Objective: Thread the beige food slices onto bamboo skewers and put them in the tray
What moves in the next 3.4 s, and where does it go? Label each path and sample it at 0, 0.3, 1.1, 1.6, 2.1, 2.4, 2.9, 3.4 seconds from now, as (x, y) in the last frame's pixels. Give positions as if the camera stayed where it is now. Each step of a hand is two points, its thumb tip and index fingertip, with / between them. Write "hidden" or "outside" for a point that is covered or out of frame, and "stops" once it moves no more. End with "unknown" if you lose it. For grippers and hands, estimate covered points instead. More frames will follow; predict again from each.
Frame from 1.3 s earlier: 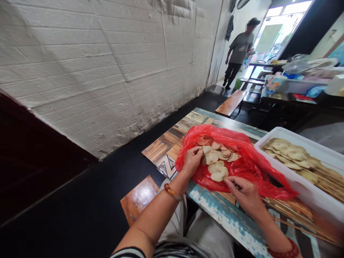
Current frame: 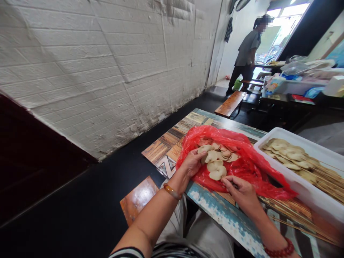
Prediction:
bamboo skewer with beige slices: (221, 177) (220, 176) (220, 176) (219, 177) (220, 175) (220, 176) (218, 177) (227, 170)
beige food slice: (204, 149) (201, 148) (202, 147) (201, 150) (203, 147) (203, 147) (203, 150) (211, 140)
left hand: (208, 152)/(211, 150) (205, 149)/(206, 148) (201, 147)/(202, 147) (203, 149)/(200, 148) (201, 147)/(205, 146) (202, 148)/(206, 147) (202, 148)/(204, 149) (203, 147)/(214, 153)
right hand: (225, 180)/(222, 183) (224, 181)/(221, 184) (223, 181)/(220, 185) (223, 183)/(220, 185) (224, 181)/(221, 183) (224, 182)/(221, 183) (222, 182)/(220, 184) (229, 175)/(225, 177)

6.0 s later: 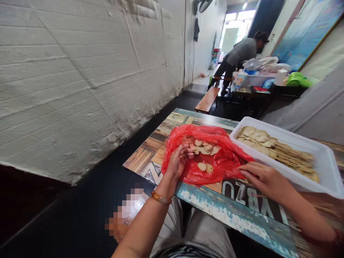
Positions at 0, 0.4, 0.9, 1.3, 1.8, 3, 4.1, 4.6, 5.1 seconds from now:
bamboo skewer: hidden hidden hidden (257, 183) (230, 161) (219, 161) (222, 159) (225, 151) (228, 149)
left hand: (184, 146)/(189, 147) (189, 148)/(194, 148) (187, 148)/(193, 149) (186, 148)/(192, 149) (188, 149)/(193, 150) (191, 149)/(190, 154) (207, 148)/(205, 154) (204, 147)/(202, 142) (208, 144)/(207, 143)
right hand: (244, 174)/(239, 173) (262, 191)/(257, 187) (261, 195)/(254, 191) (258, 189)/(254, 186) (232, 167)/(226, 165) (218, 162)/(223, 165) (223, 164)/(216, 159) (227, 152)/(220, 150) (230, 150)/(223, 149)

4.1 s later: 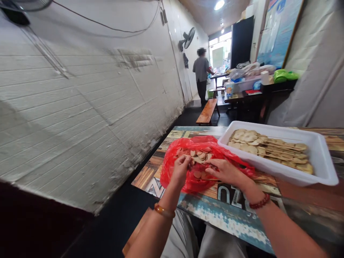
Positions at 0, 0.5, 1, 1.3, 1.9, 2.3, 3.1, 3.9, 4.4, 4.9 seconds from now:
bamboo skewer: (207, 164) (215, 158) (216, 155) (215, 155) (210, 160) stops
beige food slice: hidden hidden hidden (192, 150) (189, 161) (189, 163) (187, 165) (187, 165) (193, 162) (199, 162)
left hand: (191, 157)/(192, 162) (195, 157)/(193, 152) (199, 154)/(200, 152) (189, 151)/(191, 152) (183, 161)/(184, 156) (187, 167)/(185, 160) (178, 156)/(178, 154) (183, 168)/(182, 170) (189, 161)/(189, 161) (198, 167)/(196, 161)
right hand: (207, 169)/(204, 166) (215, 158)/(211, 158) (217, 156)/(213, 156) (216, 156)/(212, 157) (211, 162)/(208, 162) (210, 163)/(207, 164) (210, 163)/(206, 164) (209, 164)/(206, 164) (207, 163)/(205, 165) (206, 162)/(207, 167)

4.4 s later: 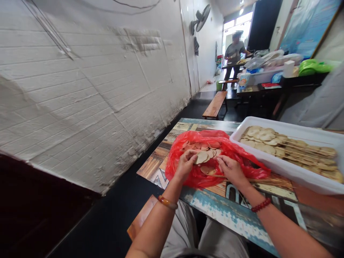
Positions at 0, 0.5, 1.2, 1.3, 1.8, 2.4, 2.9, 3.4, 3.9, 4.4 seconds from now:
bamboo skewer: (219, 158) (220, 157) (224, 155) (224, 155) (221, 157) (222, 156) (210, 167) (206, 169) stops
left hand: (198, 156)/(197, 155) (207, 163)/(205, 156) (205, 161)/(202, 157) (205, 161)/(202, 156) (207, 160)/(210, 163) (196, 158)/(194, 155) (197, 159)/(193, 157) stops
right hand: (217, 159)/(214, 160) (216, 158)/(216, 163) (217, 157)/(216, 161) (216, 157)/(216, 161) (214, 161)/(212, 162) (220, 157)/(215, 154) (209, 170)/(203, 168) (206, 173)/(200, 166) stops

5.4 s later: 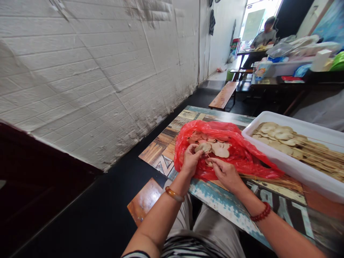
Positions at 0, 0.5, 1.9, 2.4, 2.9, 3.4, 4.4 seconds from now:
left hand: (205, 151)/(199, 148) (206, 151)/(200, 148) (202, 150)/(201, 152) (202, 150)/(201, 152) (204, 151)/(204, 152) stops
right hand: (213, 164)/(206, 160) (214, 164)/(206, 159) (213, 164)/(206, 159) (213, 165)/(206, 160) (213, 164)/(207, 160) (214, 163)/(209, 165) (211, 162)/(208, 168)

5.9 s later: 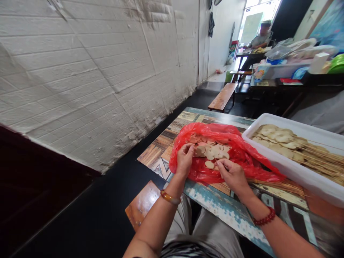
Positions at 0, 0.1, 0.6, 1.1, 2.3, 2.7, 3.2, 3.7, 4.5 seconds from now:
bamboo skewer: (218, 161) (218, 161) (219, 162) (217, 162) (213, 165) (218, 161) (222, 157) (228, 156) (228, 156)
beige food slice: (211, 154) (210, 155) (210, 156) (209, 155) (207, 160) (210, 156) (221, 148) (226, 146) (225, 146)
beige food slice: (198, 151) (198, 151) (199, 152) (198, 151) (196, 153) (196, 154) (208, 155) (202, 152) (204, 154)
left hand: (194, 146)/(195, 146) (194, 147)/(195, 147) (194, 154)/(196, 150) (195, 149)/(192, 149) (193, 149)/(194, 146) (192, 150)/(191, 148) (204, 151)/(202, 148) (198, 151)/(195, 148) (203, 154)/(199, 150)
right hand: (218, 163)/(216, 168) (218, 163)/(216, 168) (218, 163)/(217, 169) (218, 164)/(215, 168) (213, 166)/(210, 171) (216, 162)/(214, 167) (222, 158)/(220, 161) (227, 155)/(223, 158) (227, 157)/(223, 161)

